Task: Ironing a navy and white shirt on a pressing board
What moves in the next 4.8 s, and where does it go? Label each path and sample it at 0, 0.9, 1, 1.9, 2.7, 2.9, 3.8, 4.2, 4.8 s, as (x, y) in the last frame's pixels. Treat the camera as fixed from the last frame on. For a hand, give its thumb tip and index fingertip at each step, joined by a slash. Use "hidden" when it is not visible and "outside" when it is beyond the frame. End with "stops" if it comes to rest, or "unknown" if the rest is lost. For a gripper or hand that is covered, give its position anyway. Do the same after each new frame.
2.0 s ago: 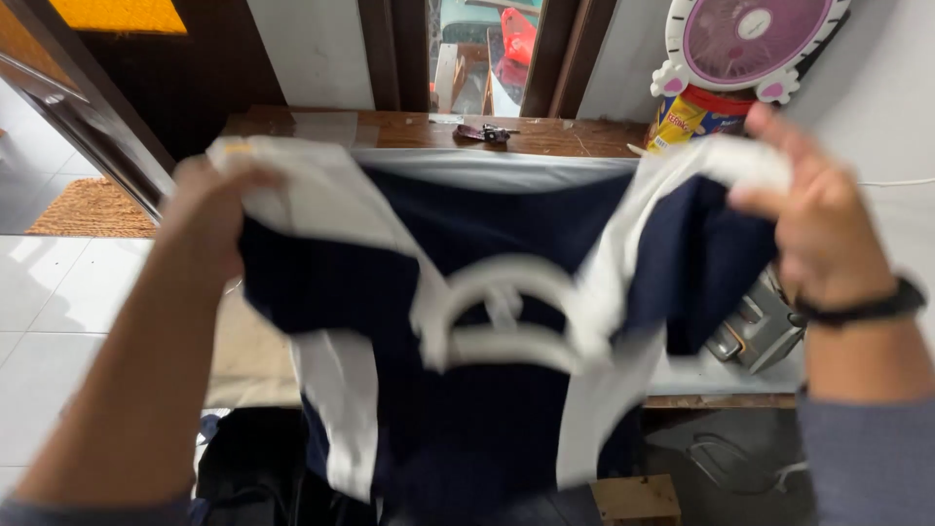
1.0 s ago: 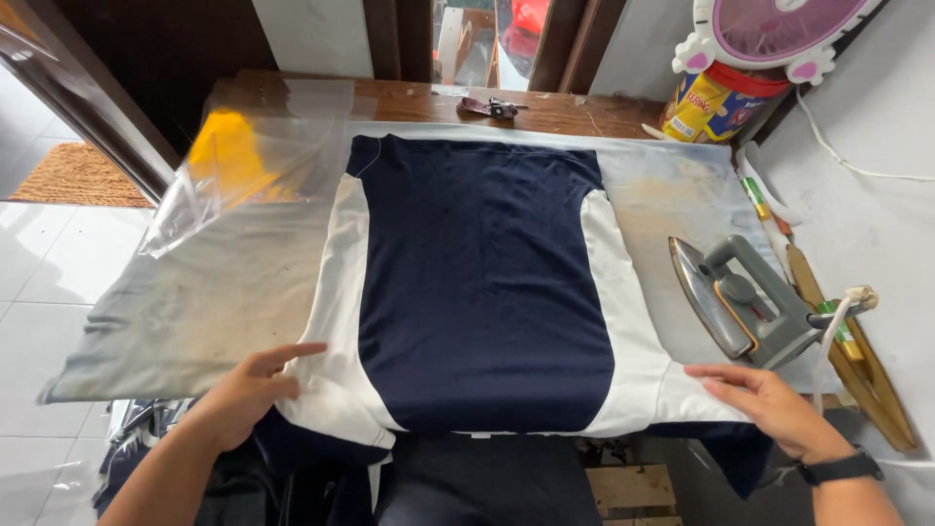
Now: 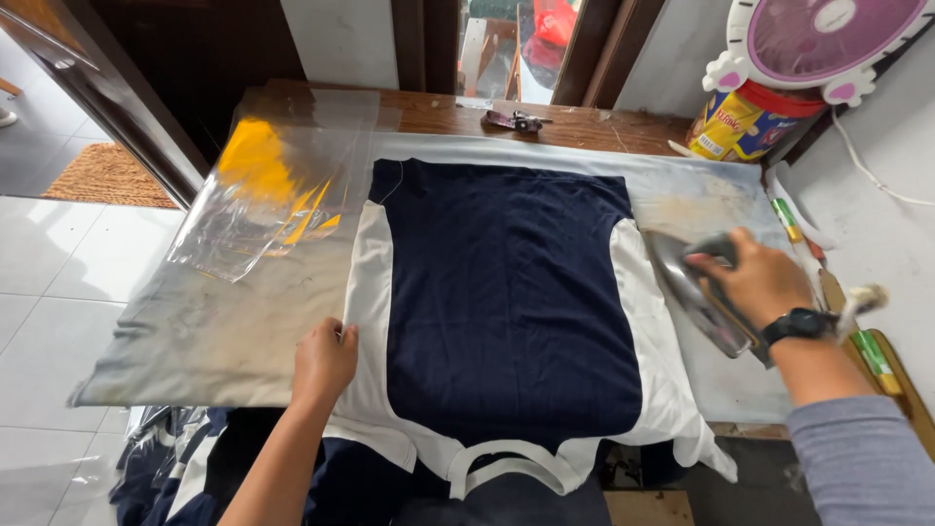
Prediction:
grey corded iron: (709, 297) (537, 289) (550, 319) (455, 232) (413, 149) (397, 128) (413, 102) (518, 115) (539, 152)
left hand: (351, 327)/(346, 343) (336, 318)/(331, 323) stops
right hand: (688, 259)/(719, 257) (525, 316)/(558, 307) (541, 349)/(577, 335) (455, 268)/(487, 244) (435, 193)/(470, 182) (430, 185)/(460, 173) (475, 187)/(506, 183) (594, 184)/(630, 190) (600, 188)/(637, 192)

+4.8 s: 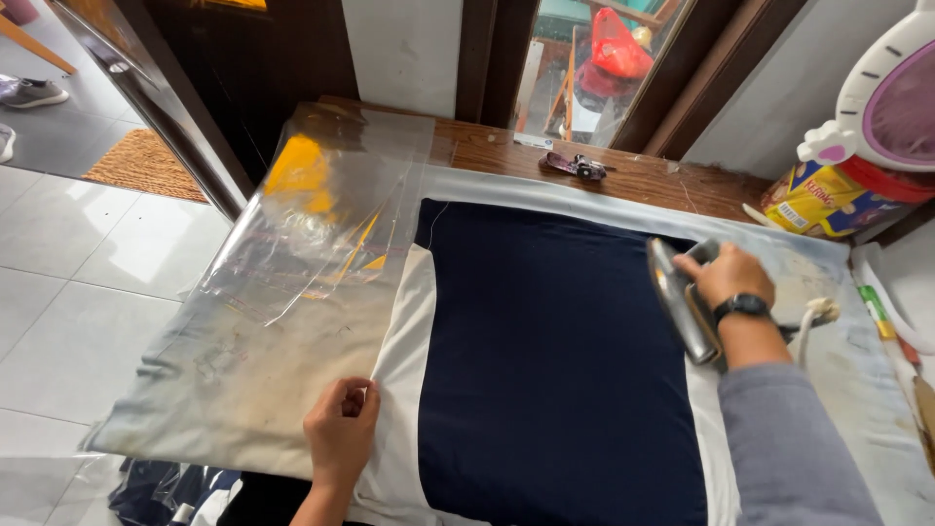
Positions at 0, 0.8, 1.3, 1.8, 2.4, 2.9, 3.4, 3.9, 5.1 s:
grey corded iron: (694, 300) (638, 440) (485, 350) (502, 243) (632, 487) (645, 451) (674, 276) (663, 489) (478, 444)
left hand: (371, 385)/(369, 387) (374, 381)/(372, 385) (377, 379)/(374, 383) (373, 381)/(372, 383) (368, 378)/(368, 378) (503, 347)/(479, 300) (500, 346)/(478, 299) (498, 346)/(475, 302) (336, 491)/(327, 477)
right hand: (673, 257)/(714, 264) (612, 419)/(636, 411) (452, 345)/(486, 314) (472, 210)/(507, 206) (601, 480)/(646, 456) (624, 441)/(666, 419) (653, 232)/(692, 242) (643, 470)/(690, 460) (441, 448)/(478, 409)

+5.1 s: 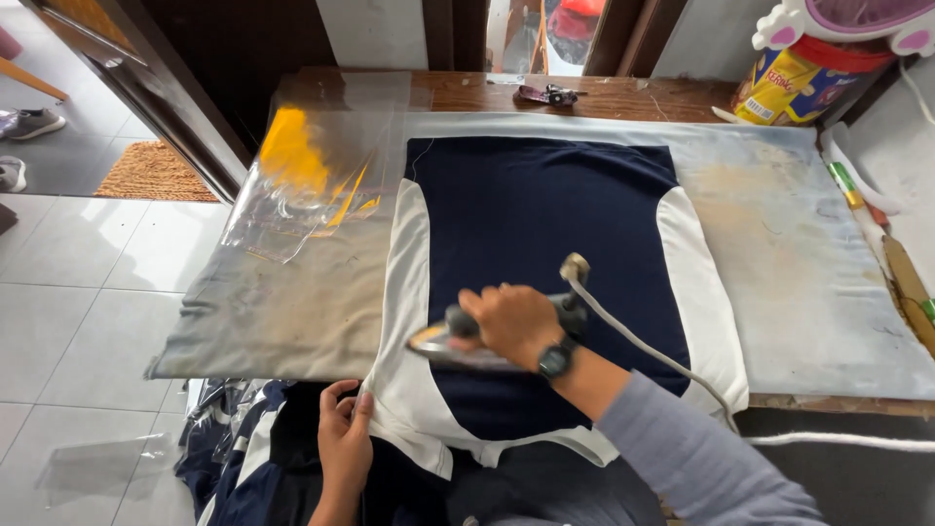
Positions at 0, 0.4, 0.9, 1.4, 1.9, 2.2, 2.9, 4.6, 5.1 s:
navy and white shirt: (552, 285) (551, 290) (545, 284) (545, 284) (545, 284) (545, 284) (545, 284) (636, 373) (608, 128)
grey corded iron: (482, 339) (447, 337) (591, 360) (678, 356) (678, 208) (598, 252) (681, 184) (848, 270) (848, 270)
left hand: (366, 396)/(357, 388) (361, 403)/(360, 396) (369, 367)/(362, 349) (469, 292)/(443, 259) (475, 297)/(445, 257) (477, 296)/(444, 255) (473, 297)/(436, 255) (364, 327)/(350, 201) outside
right hand: (450, 346)/(478, 310) (412, 343)/(436, 307) (557, 365)/(586, 339) (652, 355)/(683, 338) (648, 173)/(686, 175) (575, 242)/(604, 228) (662, 149)/(708, 152) outside outside

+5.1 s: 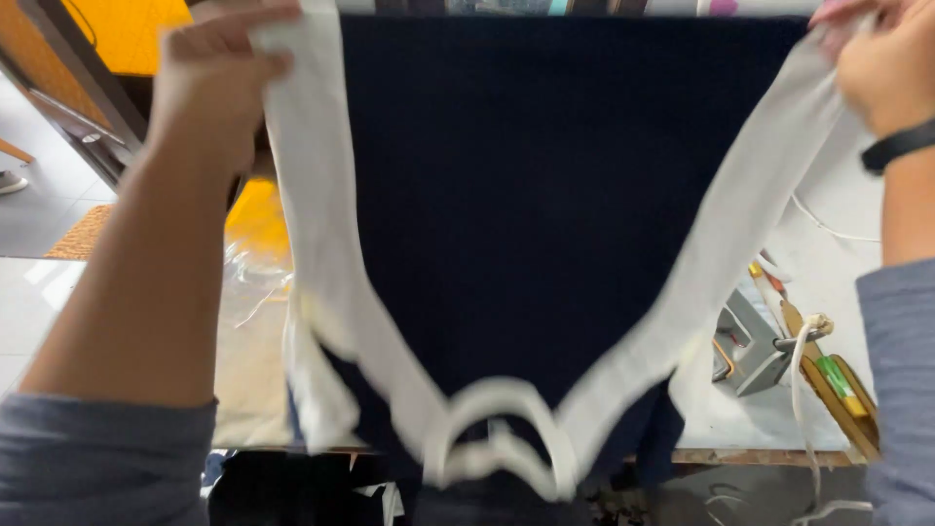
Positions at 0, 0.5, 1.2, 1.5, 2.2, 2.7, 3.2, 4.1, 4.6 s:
navy and white shirt: (533, 205) (593, 179) (518, 332) (516, 332) (513, 348) (514, 372) (513, 352) stops
grey corded iron: (748, 343) (748, 343) (748, 343) (748, 343) (748, 343) (748, 343) (718, 317) (621, 274) (537, 331)
left hand: (281, 61)/(272, 29) (346, 192)/(334, 168) (390, 406)/(375, 386) (393, 442)/(406, 390) (350, 458)/(342, 451) (335, 471)/(328, 463) (361, 351)/(343, 343) (360, 308)/(344, 299) (360, 308)/(334, 293)
right hand: (853, 46)/(839, 25) (856, 188)/(876, 173) (699, 450)/(706, 447) (720, 471)/(717, 463) (685, 461)/(692, 467) (717, 479)/(717, 483) (724, 304)/(750, 295) (603, 279)/(647, 269) (533, 365)/(561, 334)

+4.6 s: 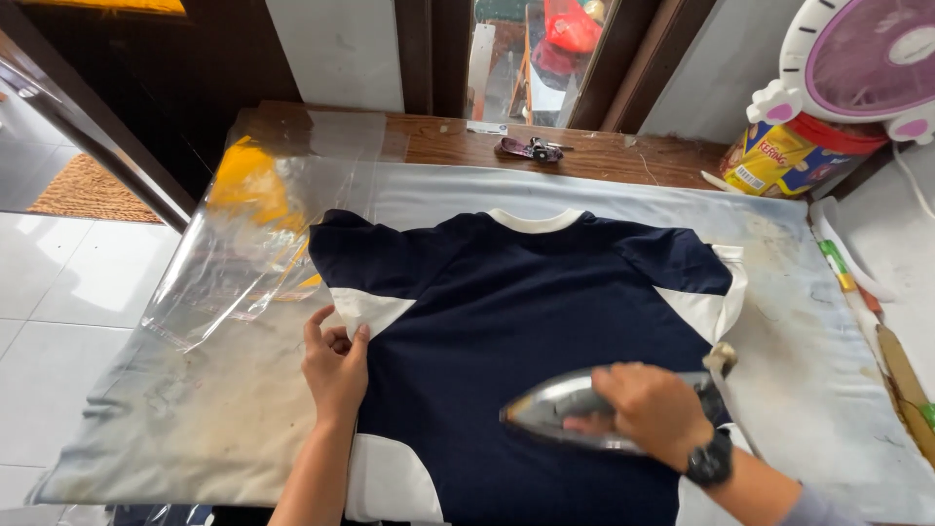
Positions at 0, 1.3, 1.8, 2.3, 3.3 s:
grey corded iron: (592, 412) (490, 255) (528, 344) (594, 330) (539, 369)
left hand: (362, 330)/(331, 310) (355, 337)/(354, 309) (353, 337)/(353, 310) (352, 335)/(353, 311) (350, 493)/(330, 477)
right hand: (570, 416)/(607, 379) (459, 249)/(496, 229) (514, 345)/(543, 312) (563, 312)/(606, 307) (509, 370)/(552, 345)

